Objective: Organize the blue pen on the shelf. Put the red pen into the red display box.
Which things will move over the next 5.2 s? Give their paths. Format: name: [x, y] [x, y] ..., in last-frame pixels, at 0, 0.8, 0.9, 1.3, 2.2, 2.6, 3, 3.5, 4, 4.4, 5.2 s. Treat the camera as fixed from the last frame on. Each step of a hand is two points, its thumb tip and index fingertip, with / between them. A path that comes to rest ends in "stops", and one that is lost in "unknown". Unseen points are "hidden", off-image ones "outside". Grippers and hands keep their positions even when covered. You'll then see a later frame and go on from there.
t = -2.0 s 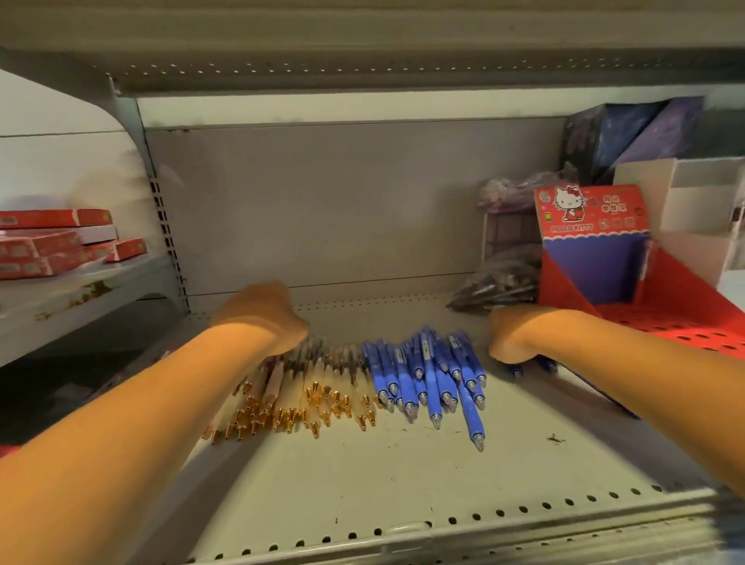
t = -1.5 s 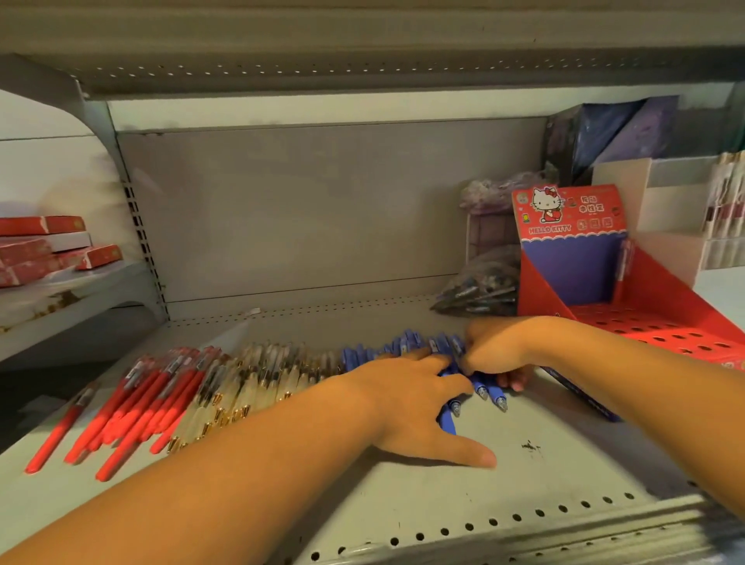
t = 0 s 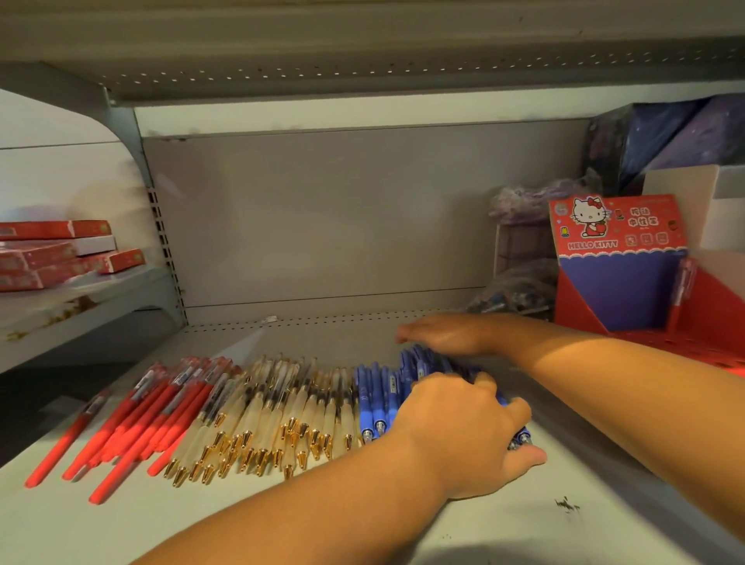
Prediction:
pile of blue pens: [419, 384] [453, 404] [447, 404] [432, 410] [455, 401] stops
bunch of red pens: [157, 417] [157, 417] [157, 417] [157, 417] [128, 427] [143, 422] [138, 423] [129, 419] [124, 419] [121, 413] [148, 309]
red pen with clear cap: hidden hidden hidden hidden hidden hidden hidden [213, 380] [214, 372] [218, 368] [259, 281]
left hand: [539, 443]/[504, 401] [463, 480]/[452, 368] [461, 481]/[448, 369] [439, 401]/[413, 377] [133, 395]/[102, 424] [158, 388]/[135, 404] [167, 392]/[151, 399] [171, 388]/[158, 401] [163, 400]/[152, 407] [155, 398]/[155, 395] [209, 292]/[184, 289]
right hand: [395, 331]/[397, 343] [444, 354]/[444, 370] [437, 367]/[435, 385] [422, 359]/[423, 389] [149, 399]/[164, 403] [172, 377]/[157, 383] [173, 379]/[174, 380] [194, 346]/[197, 349] [191, 336]/[194, 337] [197, 333]/[196, 335] [249, 238]/[226, 236]

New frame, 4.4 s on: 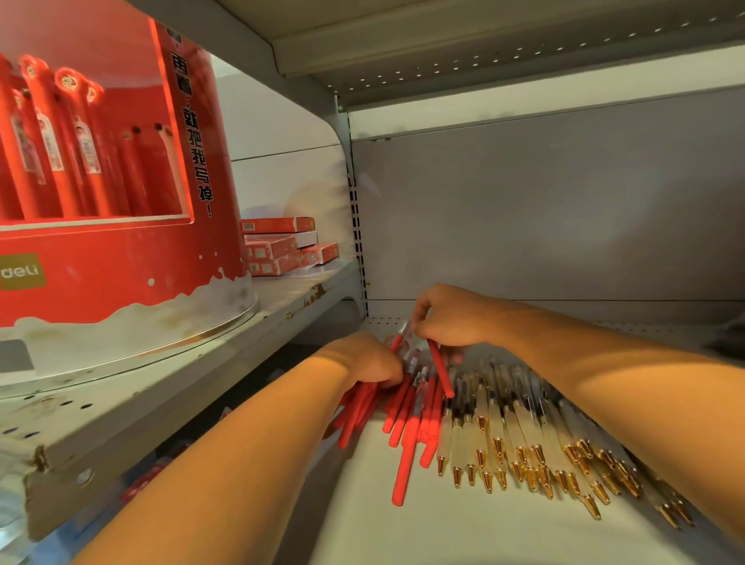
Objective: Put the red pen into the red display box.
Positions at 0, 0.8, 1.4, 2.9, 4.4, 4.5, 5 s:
bunch of red pens: [363, 396] [473, 301] hidden outside outside outside outside
red pen with clear cap: [440, 365] [605, 278] outside outside outside stops
left hand: [385, 386]/[385, 383] [512, 287]/[493, 283] unknown
right hand: [418, 326]/[416, 328] [571, 228]/[534, 226] outside outside outside outside outside

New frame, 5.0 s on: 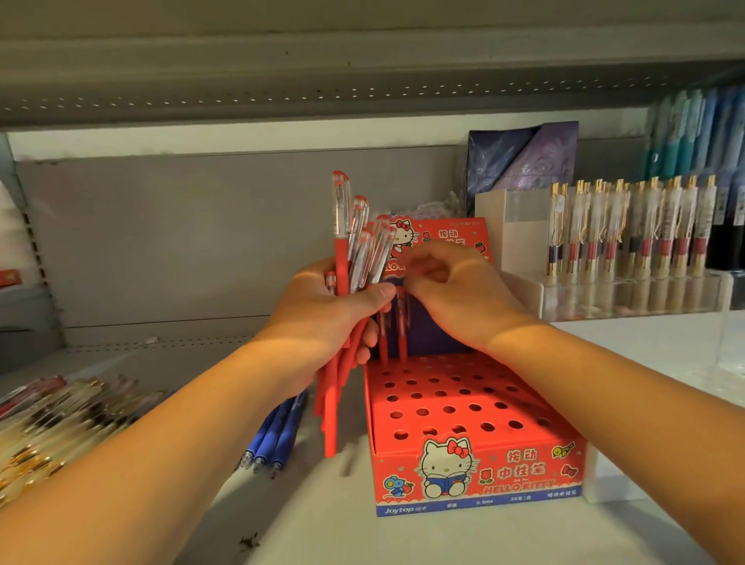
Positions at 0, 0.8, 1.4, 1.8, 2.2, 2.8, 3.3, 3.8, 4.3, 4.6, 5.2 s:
bunch of red pens: [345, 305] [337, 316] [341, 311] [341, 311] [349, 318] [338, 320] stops
red pen with clear cap: hidden [408, 292] [426, 306] [422, 325] stops
red pen with clear cap: hidden hidden hidden hidden [377, 325] [445, 298] [440, 308] [444, 325] [443, 332] stops
red pen with clear cap: hidden hidden hidden hidden hidden hidden hidden hidden [368, 323] [394, 319] [459, 306]
left hand: [388, 288]/[379, 287] [375, 288]/[371, 288] [380, 281]/[376, 281] [384, 284]/[379, 286] [396, 292]/[391, 293] [385, 291]/[372, 287] [392, 294]/[375, 284] [398, 293]/[380, 287] [402, 298]/[389, 285] [386, 280]/[383, 278] [383, 281]/[378, 284]
right hand: [409, 276]/[392, 262] [444, 243]/[437, 224] [446, 260]/[417, 240] [432, 283]/[401, 272] [410, 251]/[400, 238] [436, 238]/[435, 226] [430, 256]/[425, 245] [444, 280]/[435, 282] [387, 274]/[389, 262] [421, 255]/[414, 239] [465, 250]/[441, 234]

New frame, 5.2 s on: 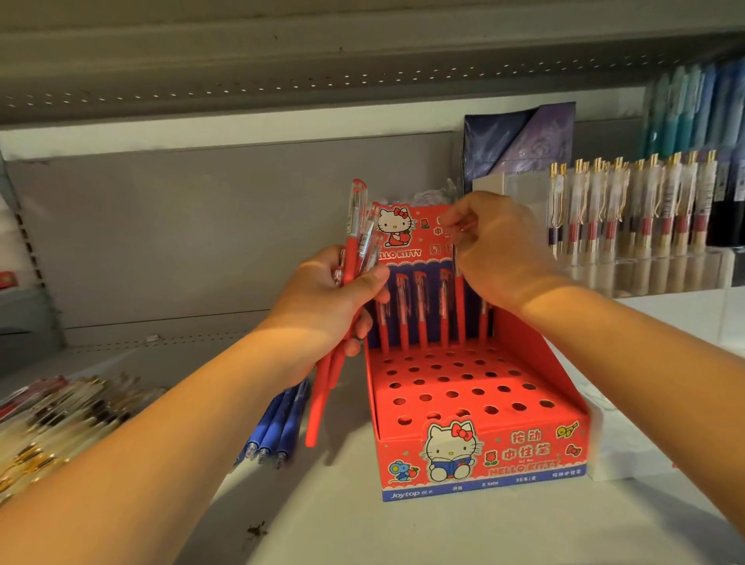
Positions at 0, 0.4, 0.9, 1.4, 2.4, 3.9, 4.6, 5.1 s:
bunch of red pens: [342, 312] [344, 314] [345, 313] [341, 318] [328, 316] [327, 311] [334, 312] [333, 316]
red pen with clear cap: [459, 289] [460, 309] [458, 325] stops
red pen with clear cap: hidden hidden hidden [367, 324] [392, 312] [384, 327] stops
red pen with clear cap: hidden hidden hidden hidden [370, 278] [419, 280] [417, 303] [404, 322]
left hand: [381, 268]/[376, 272] [389, 274]/[381, 273] [392, 272]/[384, 278] [389, 269]/[386, 277] [361, 261]/[361, 260] [354, 244]/[360, 260] [365, 245]/[370, 260] [375, 251]/[375, 265]
right hand: [464, 235]/[439, 220] [465, 273]/[451, 263] [444, 260]/[415, 247] [405, 270]/[396, 250] [409, 265]/[409, 234] [416, 223]/[419, 201] [407, 259]/[415, 236] [407, 251]/[396, 247]

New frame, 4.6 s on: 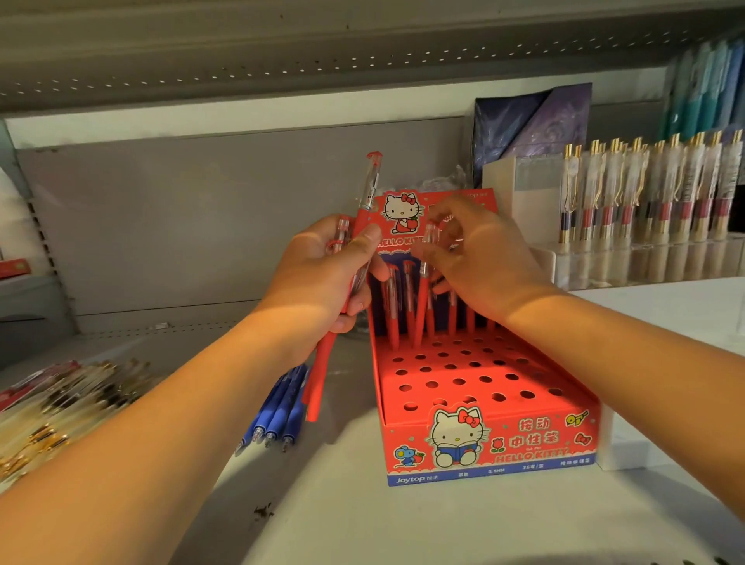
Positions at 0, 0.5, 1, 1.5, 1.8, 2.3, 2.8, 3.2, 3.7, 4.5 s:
bunch of red pens: [340, 297] [339, 301] [338, 331] [329, 330] [338, 323] [348, 315] [351, 314] [349, 319] [338, 307] [341, 303]
red pen with clear cap: [424, 288] [411, 307] stops
red pen with clear cap: hidden hidden [388, 254] [437, 272] [431, 277] [437, 297] [432, 303] stops
red pen with clear cap: hidden hidden hidden hidden hidden hidden hidden [369, 311] [454, 278] [448, 299]
left hand: [371, 229]/[376, 245] [382, 236]/[382, 250] [417, 277]/[412, 283] [366, 261]/[386, 263] [358, 258]/[373, 257] [378, 238]/[388, 236] [389, 243]/[397, 233] [392, 234]/[406, 225] [361, 223]/[367, 234] [367, 224]/[381, 231]
right hand: [414, 245]/[423, 222] [414, 237]/[403, 233] [416, 195]/[414, 179] [441, 207]/[430, 190] [442, 222]/[420, 208] [442, 248]/[417, 242] [414, 232]/[398, 221] [398, 240]/[398, 218] [441, 214]/[438, 204] [439, 251]/[435, 238]

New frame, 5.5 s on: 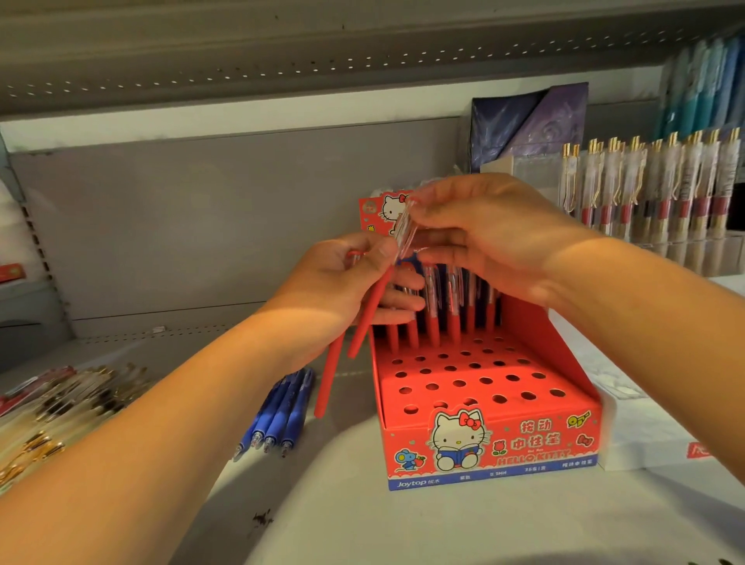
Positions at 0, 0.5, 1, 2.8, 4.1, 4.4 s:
red pen with clear cap: [381, 281] [463, 279] [467, 292] [477, 300] stops
red pen with clear cap: hidden [330, 325] [374, 312] [486, 287] hidden [503, 308]
left hand: [394, 237]/[409, 257] [374, 228]/[363, 258] [367, 240]/[388, 240] [373, 334]/[386, 295] [375, 332]/[382, 287] [382, 335]/[394, 286]
right hand: [406, 216]/[403, 207] [452, 213]/[435, 212] [453, 221]/[441, 220] [480, 254]/[462, 192] unknown

